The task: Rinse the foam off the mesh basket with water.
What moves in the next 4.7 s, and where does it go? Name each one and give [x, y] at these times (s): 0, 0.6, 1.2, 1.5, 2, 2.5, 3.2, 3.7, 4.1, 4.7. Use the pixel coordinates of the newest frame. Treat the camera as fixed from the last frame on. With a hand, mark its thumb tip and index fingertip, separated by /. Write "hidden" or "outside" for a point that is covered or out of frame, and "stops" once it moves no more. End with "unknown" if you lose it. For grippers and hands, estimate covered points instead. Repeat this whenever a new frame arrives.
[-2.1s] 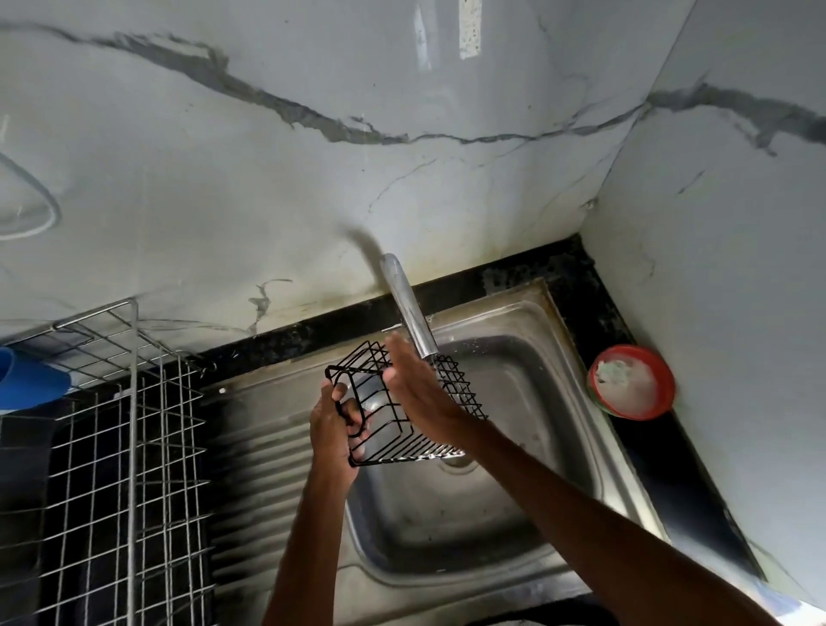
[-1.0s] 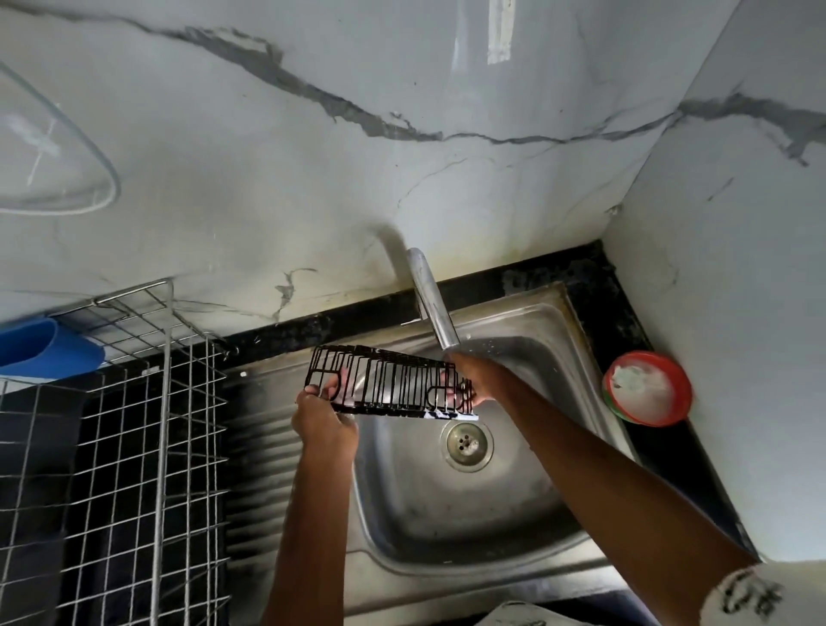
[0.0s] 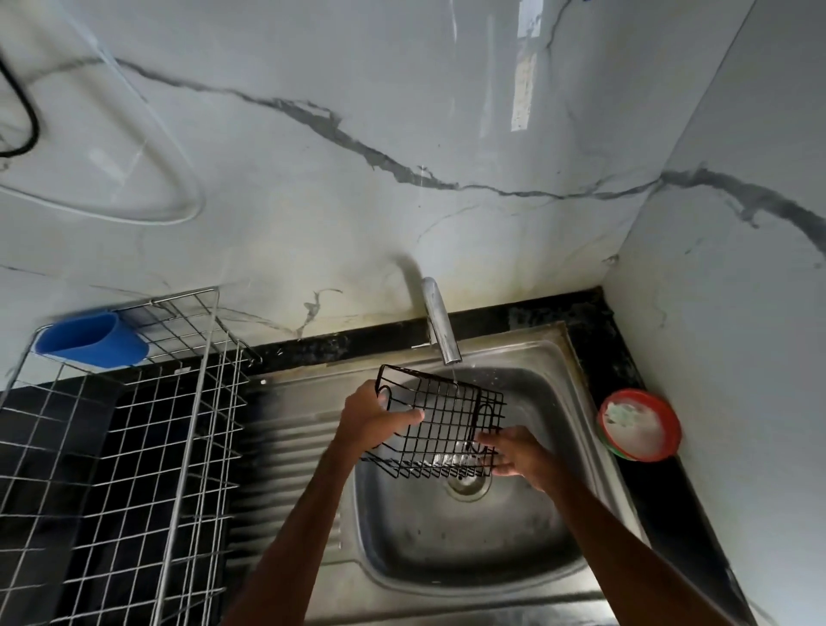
black wire mesh basket: [436, 423] [436, 428] [450, 411] [461, 432] [476, 423] [487, 422] [478, 424] [468, 430] [476, 423] [456, 433]
left hand: [424, 416]/[387, 396] [429, 437]/[407, 386] [427, 431]/[418, 376] [458, 400]/[446, 369] [470, 417]/[470, 395] [484, 389]/[488, 363] [474, 387]/[474, 361] [492, 395]/[497, 365] [443, 396]/[459, 422] [424, 389]/[449, 418]
right hand: [473, 438]/[479, 446] [454, 446]/[458, 395] [458, 429]/[468, 419] [459, 440]/[463, 429] [472, 434]/[478, 420] [479, 434]/[484, 423] [479, 438]/[481, 424] [485, 440]/[484, 425] [496, 438]/[494, 423] [486, 444]/[486, 425]

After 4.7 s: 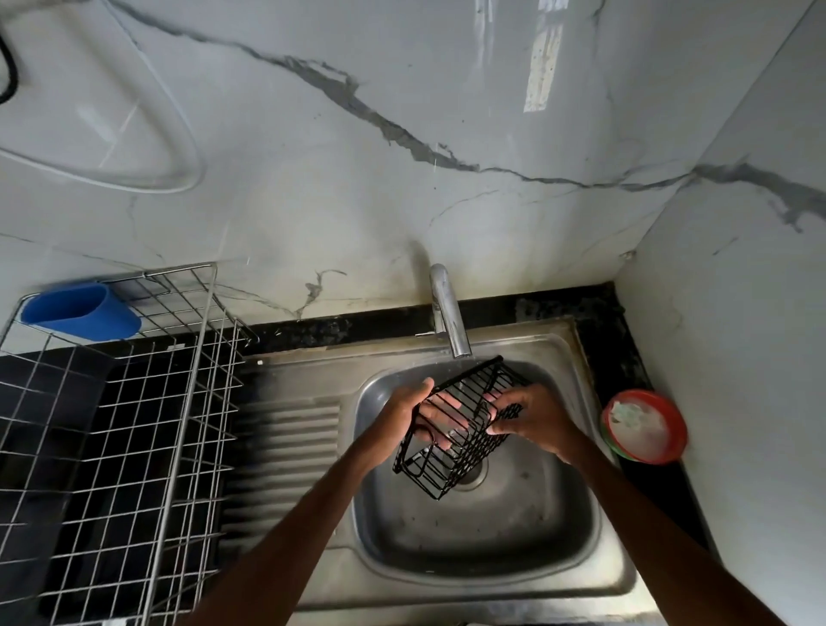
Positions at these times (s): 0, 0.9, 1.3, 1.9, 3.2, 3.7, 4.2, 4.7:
black wire mesh basket: [460, 426] [446, 422] [428, 428] [412, 425] [411, 441] [413, 434] [409, 432] [436, 422]
left hand: [428, 380]/[453, 410] [435, 323]/[446, 344] [439, 356]/[438, 389] [403, 375]/[408, 392] [406, 390]/[415, 412] [386, 405]/[387, 426] [377, 397]/[364, 418] [412, 404]/[397, 407]
right hand: [489, 439]/[490, 419] [476, 391]/[478, 374] [440, 398]/[436, 368] [407, 396]/[409, 365] [441, 360]/[446, 390] [464, 361]/[456, 386] [453, 363]/[453, 374] [450, 375]/[471, 377]

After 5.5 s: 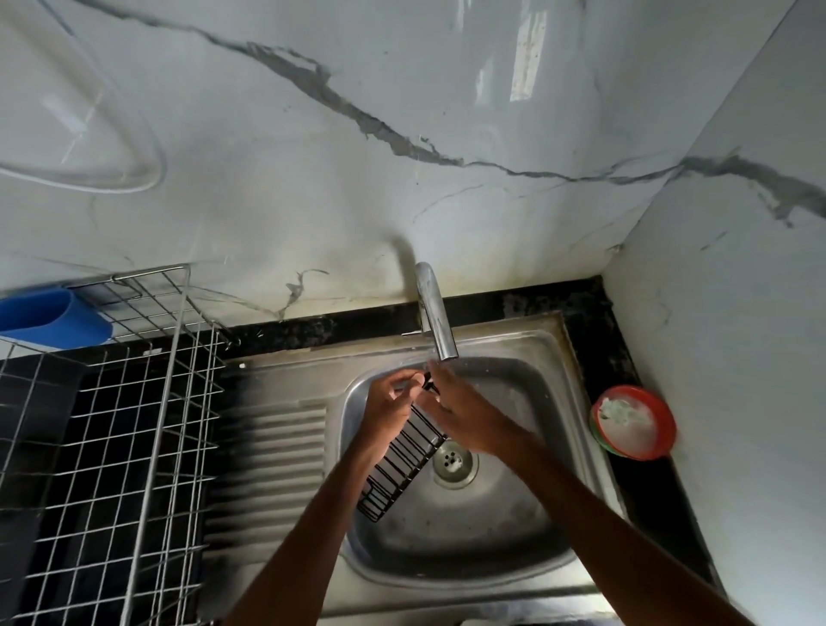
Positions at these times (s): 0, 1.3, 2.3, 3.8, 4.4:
black wire mesh basket: [403, 449] [398, 445] [398, 439] [426, 415] [408, 412]
left hand: [424, 381]/[428, 382] [395, 380]/[404, 380] [392, 374]/[405, 384] [380, 387]/[388, 397] [378, 426]/[396, 427]
right hand: [416, 391]/[422, 368] [382, 395]/[406, 373] [416, 343]/[426, 362] [452, 383]/[458, 382] [408, 384]/[436, 382]

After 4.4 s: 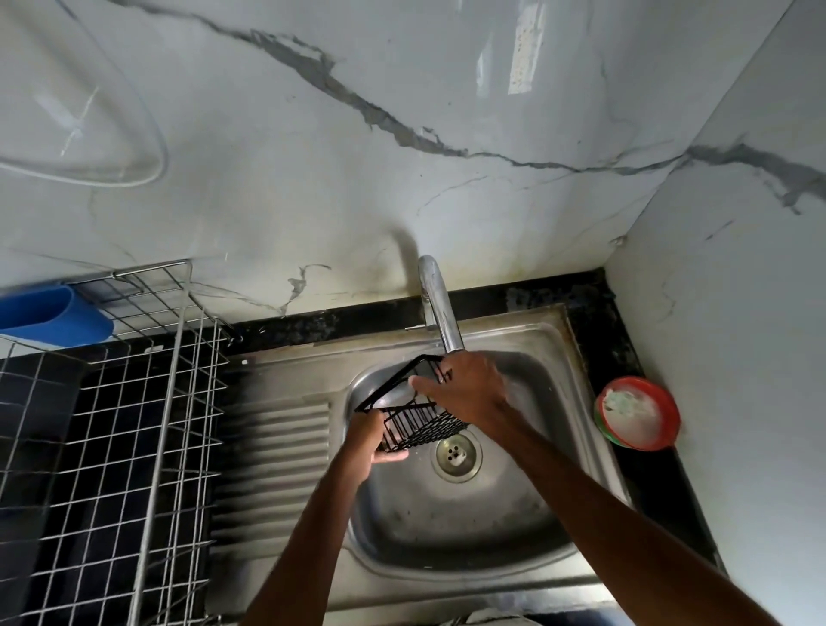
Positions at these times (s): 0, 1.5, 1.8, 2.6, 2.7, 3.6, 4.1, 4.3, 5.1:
black wire mesh basket: [413, 405] [416, 411] [409, 407] [412, 407] [406, 406] [411, 413] [400, 414] [399, 423] [426, 406]
left hand: [383, 420]/[401, 421] [368, 433]/[383, 438] [365, 436]/[382, 442] [360, 439]/[376, 443] [362, 438]/[376, 441] [368, 440]/[385, 444] [338, 453]/[361, 452] [342, 447]/[357, 444] [354, 402]/[362, 414]
right hand: [413, 377]/[441, 376] [465, 375]/[483, 365] [391, 393]/[404, 355] [449, 357]/[454, 370] [436, 362]/[439, 367] [446, 355]/[452, 377] [460, 348]/[447, 392] [464, 358]/[451, 389] [497, 415]/[485, 422]

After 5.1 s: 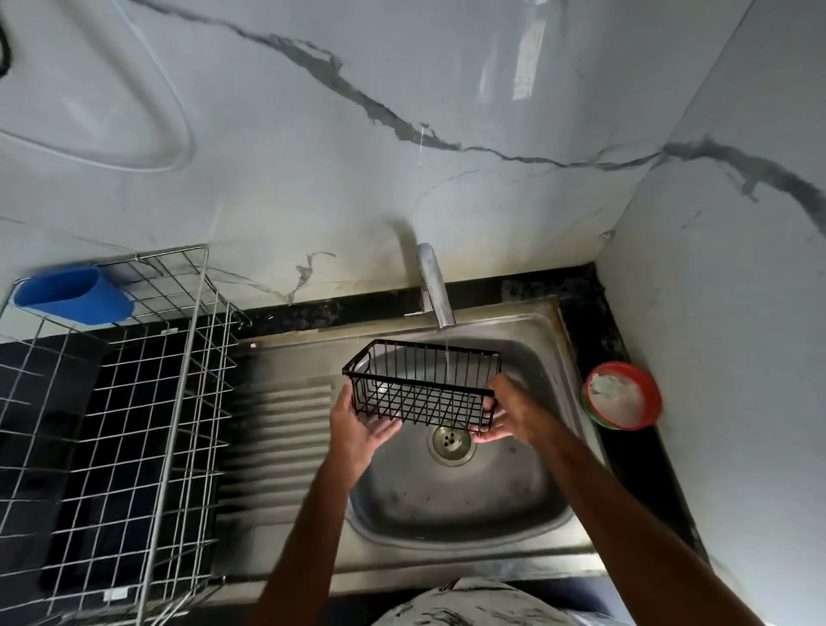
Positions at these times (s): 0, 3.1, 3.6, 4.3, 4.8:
black wire mesh basket: [422, 385] [429, 422] [427, 415] [431, 421] [429, 414]
right hand: [488, 394]/[477, 401] [431, 357]/[434, 340] [467, 348]/[461, 346] [427, 349]/[428, 370] [444, 364]/[445, 373]

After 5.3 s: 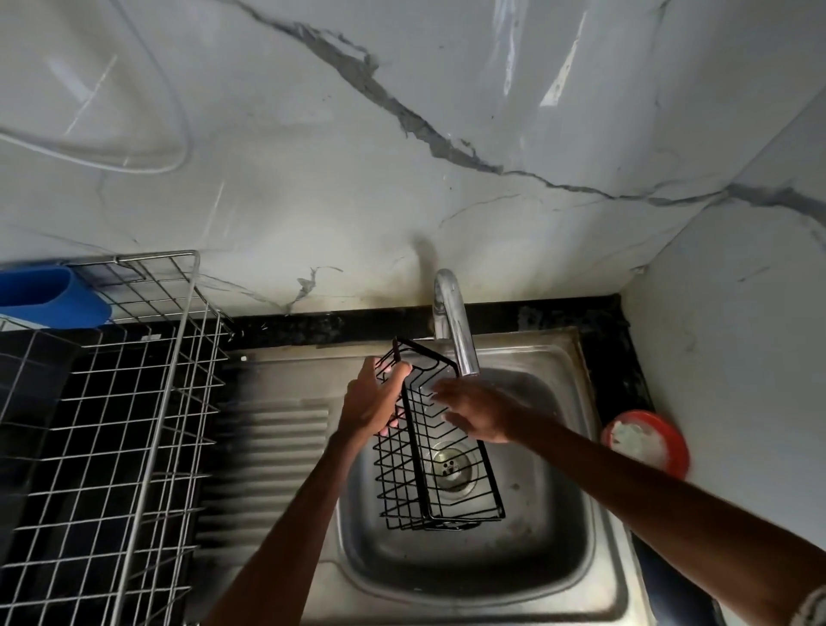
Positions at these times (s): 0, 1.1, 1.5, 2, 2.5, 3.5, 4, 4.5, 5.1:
black wire mesh basket: [435, 439] [421, 428] [414, 443] [423, 437] [417, 436] [420, 425] [422, 425] [416, 415] [420, 397]
left hand: [409, 360]/[388, 368] [422, 350]/[388, 340] [432, 367]/[402, 347] [420, 366]/[385, 343] [405, 361]/[372, 340] [401, 353]/[368, 332] [401, 358]/[371, 333] [405, 382]/[371, 358] [409, 393]/[366, 373]
right hand: [450, 414]/[434, 395] [437, 439]/[431, 392] [445, 419]/[427, 376] [443, 476]/[437, 421] [428, 405]/[423, 359] [448, 472]/[439, 430] [443, 406]/[427, 363] [454, 423]/[434, 404] [466, 406]/[462, 407]

